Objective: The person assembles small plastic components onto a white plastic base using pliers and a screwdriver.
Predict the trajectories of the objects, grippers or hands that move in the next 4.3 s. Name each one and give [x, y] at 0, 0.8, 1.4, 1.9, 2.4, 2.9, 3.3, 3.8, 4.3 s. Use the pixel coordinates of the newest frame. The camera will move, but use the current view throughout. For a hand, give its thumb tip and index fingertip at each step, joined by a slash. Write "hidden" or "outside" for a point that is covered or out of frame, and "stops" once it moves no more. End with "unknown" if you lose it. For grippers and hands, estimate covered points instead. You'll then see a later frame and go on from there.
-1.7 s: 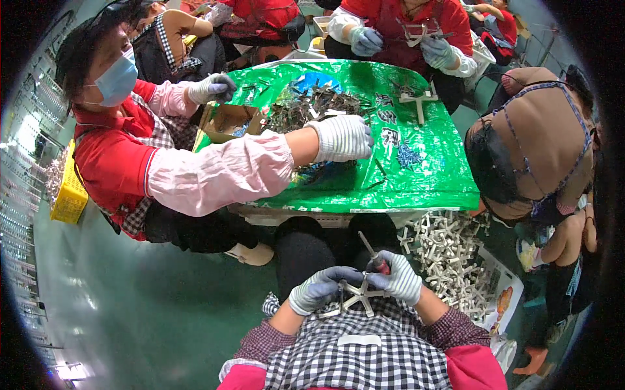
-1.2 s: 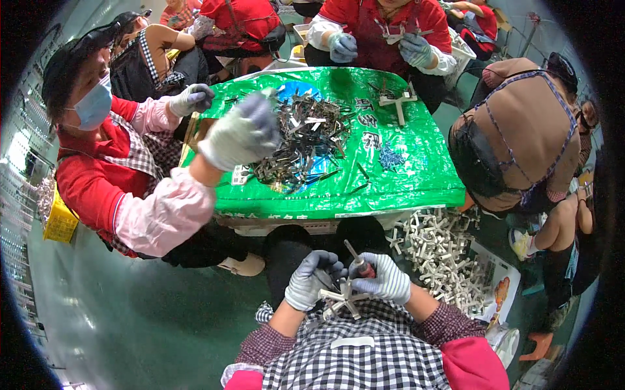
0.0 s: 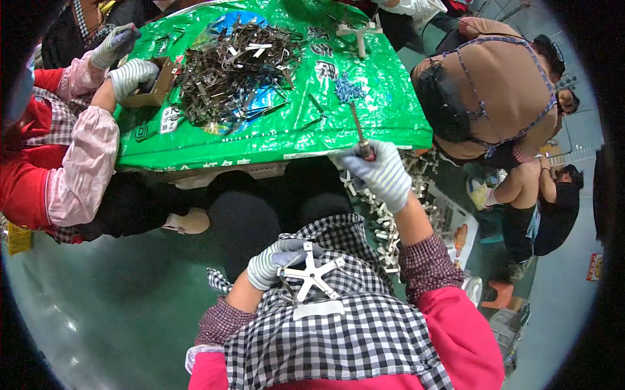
white five-armed plastic base: [311, 275] [316, 258] [303, 252] stops
red-handled screwdriver: [363, 142] [326, 112] [356, 160] [340, 197] [343, 198] stops
thin metal strip: [311, 125] [317, 119] [334, 203] [327, 238] stops
left hand: [302, 252]/[317, 250] [308, 239]/[315, 229] [302, 221]/[311, 217] [303, 225]/[310, 225] [307, 225]/[312, 224] [307, 229]/[312, 226] [302, 223]/[309, 220] stops
right hand: [340, 157]/[346, 160] [328, 119]/[337, 120] [332, 186]/[329, 177] [322, 225]/[320, 219] [323, 225]/[320, 218] stops

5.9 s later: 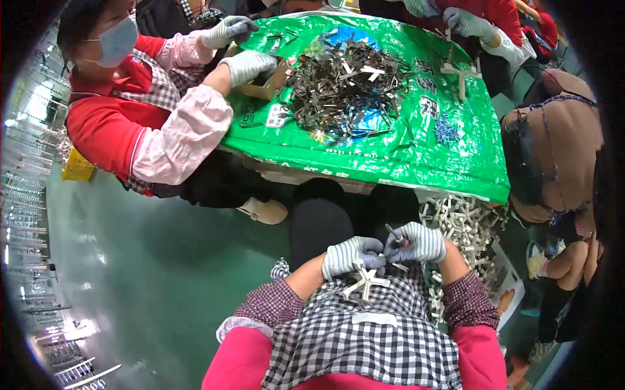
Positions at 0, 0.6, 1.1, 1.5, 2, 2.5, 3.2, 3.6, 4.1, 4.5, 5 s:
white five-armed plastic base: [368, 281] [370, 273] [371, 269] [372, 269] [368, 272] [358, 262] [362, 270] [362, 279] [364, 275] [365, 280] [367, 273]
red-handled screwdriver: [399, 238] [400, 227] [396, 226] [395, 226] [401, 225] [416, 226] [417, 253] [414, 258] [415, 253] [416, 255] [420, 248]
thin metal strip: [398, 265] hidden hidden hidden hidden [374, 237] [378, 249] [381, 247] [382, 243] hidden hidden
left hand: [383, 263]/[388, 259] [387, 253]/[390, 248] [387, 252]/[390, 244] [385, 249]/[387, 243] [382, 252]/[383, 246] [360, 237]/[362, 230] [367, 249]/[370, 239] [372, 257]/[374, 249] [368, 254]/[375, 246] [372, 262]/[378, 249] [375, 254]/[380, 243]
right hand: [390, 261]/[388, 253] [389, 248]/[387, 233] [389, 246]/[388, 225] [389, 245]/[388, 222] [392, 241]/[391, 222] [420, 247]/[422, 221] [439, 266]/[430, 244] [443, 265]/[427, 249] [441, 261]/[428, 245] [440, 264]/[427, 244] [441, 256]/[435, 235]

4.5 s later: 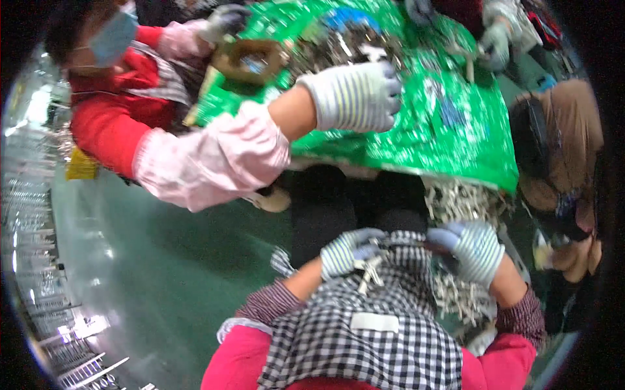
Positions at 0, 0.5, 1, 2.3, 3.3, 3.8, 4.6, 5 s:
left hand: [377, 250]/[384, 236] [380, 242]/[385, 230] [379, 243]/[384, 233] [374, 244]/[377, 232] [379, 252]/[386, 231] [382, 245]/[388, 229] [386, 241]/[394, 233] [390, 247]/[397, 234]
right hand: [447, 255]/[434, 234] [449, 246]/[442, 224] [435, 242]/[444, 224] [436, 244]/[427, 225] [442, 244]/[430, 231] [438, 247]/[433, 232] [438, 242]/[426, 227] [439, 245]/[427, 230]

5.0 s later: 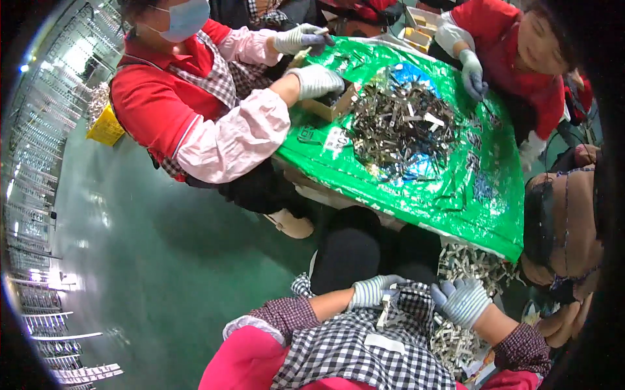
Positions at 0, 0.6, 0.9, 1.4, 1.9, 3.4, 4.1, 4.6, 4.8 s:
white five-armed plastic base: [387, 307] [381, 309] [380, 311] [382, 312] [379, 314] [402, 336] [391, 279] [395, 271] [395, 274]
red-handled screwdriver: [432, 290] [429, 290] [428, 290] [434, 292] [425, 286] [437, 307] [444, 185] [468, 181] [482, 207]
thin metal strip: [453, 210] [453, 210] [453, 210] [453, 210] [453, 210] [453, 210] [451, 202] [450, 197] [460, 220]
left hand: [399, 294]/[408, 283] [393, 293]/[401, 286] [391, 297]/[401, 287] [393, 303]/[408, 288] [393, 295]/[405, 289] [402, 339]/[413, 312] [396, 270]/[404, 260] [401, 260]/[404, 243] [402, 262]/[404, 244]
right hand: [446, 298]/[439, 284] [442, 302]/[436, 287] [443, 299]/[436, 288] [441, 303]/[436, 294] [443, 294]/[431, 282] [421, 319]/[422, 309] [440, 188]/[448, 194] [456, 189]/[460, 188] [463, 210]/[464, 204]

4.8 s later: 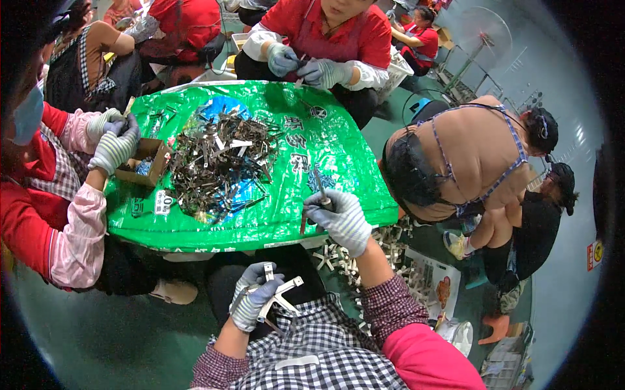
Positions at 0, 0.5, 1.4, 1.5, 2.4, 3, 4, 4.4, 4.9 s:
white five-armed plastic base: [274, 293] [281, 292] [286, 303] [289, 305] [277, 327] [278, 327] [278, 332] [274, 322] [283, 329]
red-handled screwdriver: [324, 198] [308, 242] [306, 256] [305, 260] [295, 285] [293, 283] [311, 276] [333, 276] [330, 293]
thin metal strip: [304, 221] [299, 274] [304, 284] [309, 291] [304, 310] hidden hidden [283, 293] [291, 299]
left hand: [273, 281]/[269, 264] [284, 278]/[284, 264] [296, 295]/[293, 271] [298, 306]/[297, 276] [282, 307]/[285, 299] [284, 309]/[284, 295] [276, 309]/[276, 299] [272, 300]/[271, 289] [279, 307]/[279, 295]
right hand: [305, 210]/[304, 204] [295, 262]/[290, 252] [296, 272]/[293, 268] [298, 280]/[296, 275] [291, 302]/[286, 296] [290, 302]/[284, 290] [295, 288]/[295, 271] [345, 289]/[339, 263] [357, 296]/[340, 282]

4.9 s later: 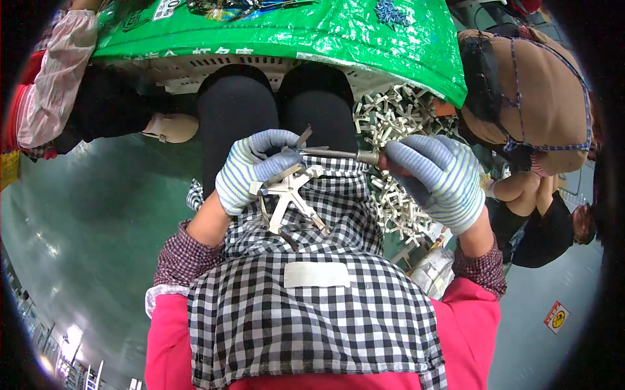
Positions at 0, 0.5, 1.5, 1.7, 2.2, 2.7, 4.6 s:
white five-armed plastic base: [289, 192] [291, 190] [288, 205] [291, 201] [290, 200] stops
red-handled screwdriver: [372, 158] [366, 158] [362, 166] [365, 160] [361, 164] [355, 156] [352, 155]
left hand: [293, 158]/[297, 142] [299, 158]/[303, 147] [292, 175]/[306, 162] [296, 172]/[308, 161] [292, 167]/[303, 158] [292, 163]/[300, 154] [295, 163]/[307, 155]
right hand: [405, 177]/[395, 147] [411, 178]/[393, 156] [399, 184]/[392, 160] [384, 163]/[390, 153] [393, 178]/[384, 155] [389, 172]/[370, 149] [382, 162]/[352, 141]

